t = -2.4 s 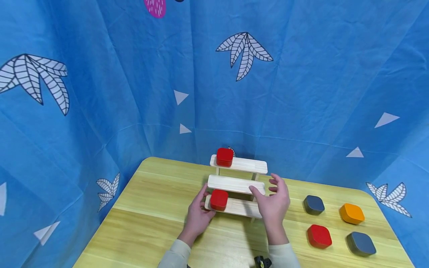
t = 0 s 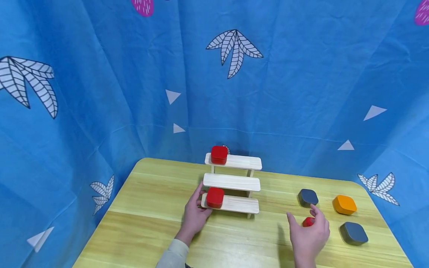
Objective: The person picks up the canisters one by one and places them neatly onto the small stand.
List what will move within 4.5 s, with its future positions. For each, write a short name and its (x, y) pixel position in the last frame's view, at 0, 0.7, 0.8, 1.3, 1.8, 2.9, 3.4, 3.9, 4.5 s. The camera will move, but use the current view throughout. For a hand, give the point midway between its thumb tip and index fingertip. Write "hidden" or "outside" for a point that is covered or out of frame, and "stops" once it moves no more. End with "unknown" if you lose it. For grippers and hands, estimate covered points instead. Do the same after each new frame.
red canister: (309, 223) (309, 223) (309, 223) (309, 223) (312, 226) (308, 223) (301, 218) (290, 209) (281, 202)
right hand: (299, 208) (313, 216) (314, 217) (313, 219) (312, 221) (310, 219) (303, 213) (293, 205) (285, 197)

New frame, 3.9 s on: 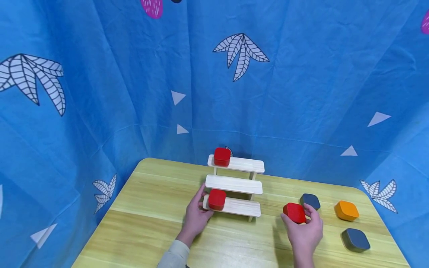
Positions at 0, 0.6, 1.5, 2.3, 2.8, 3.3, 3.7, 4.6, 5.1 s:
red canister: (295, 213) (287, 205) (276, 194) (260, 187) (253, 185) (245, 182) (238, 180) (229, 178) (223, 178)
right hand: (295, 209) (287, 200) (276, 190) (260, 183) (253, 181) (244, 178) (237, 176) (229, 174) (223, 175)

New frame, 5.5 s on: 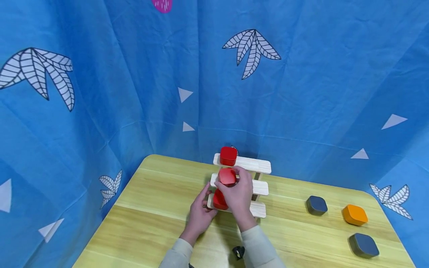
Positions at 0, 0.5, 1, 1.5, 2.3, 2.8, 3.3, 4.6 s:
right hand: (226, 174) (225, 173) (224, 174) (227, 176) (240, 177) (244, 179) (253, 180) (281, 190)

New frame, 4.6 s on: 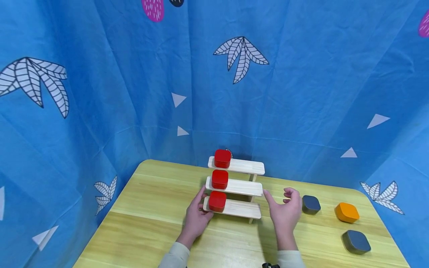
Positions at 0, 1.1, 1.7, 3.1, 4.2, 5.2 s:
dark gray canister: (310, 205) (310, 205) (310, 205) (309, 203) (309, 203) (303, 197)
right hand: (275, 190) (300, 202) (306, 202) (306, 202) (311, 201) (303, 196)

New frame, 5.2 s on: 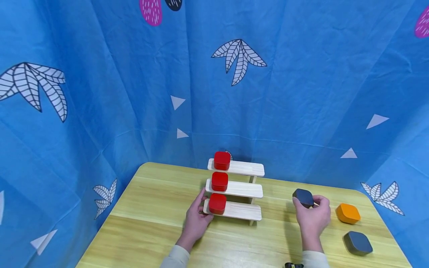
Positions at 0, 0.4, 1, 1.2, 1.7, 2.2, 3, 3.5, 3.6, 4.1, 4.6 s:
dark gray canister: (303, 198) (297, 194) (289, 190) (283, 190) (272, 187) (266, 184) (256, 184) (252, 184) stops
right hand: (304, 197) (298, 194) (289, 190) (285, 189) (274, 187) (267, 185) (256, 185) (251, 185) (251, 185) (250, 184) (257, 189)

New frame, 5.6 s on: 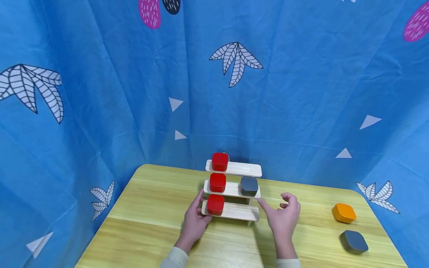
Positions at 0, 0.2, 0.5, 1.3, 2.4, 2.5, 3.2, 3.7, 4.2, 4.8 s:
right hand: (270, 197) (275, 199) (280, 202) (290, 209) (313, 222) (315, 223) (333, 234) (342, 239) (347, 242) (352, 245)

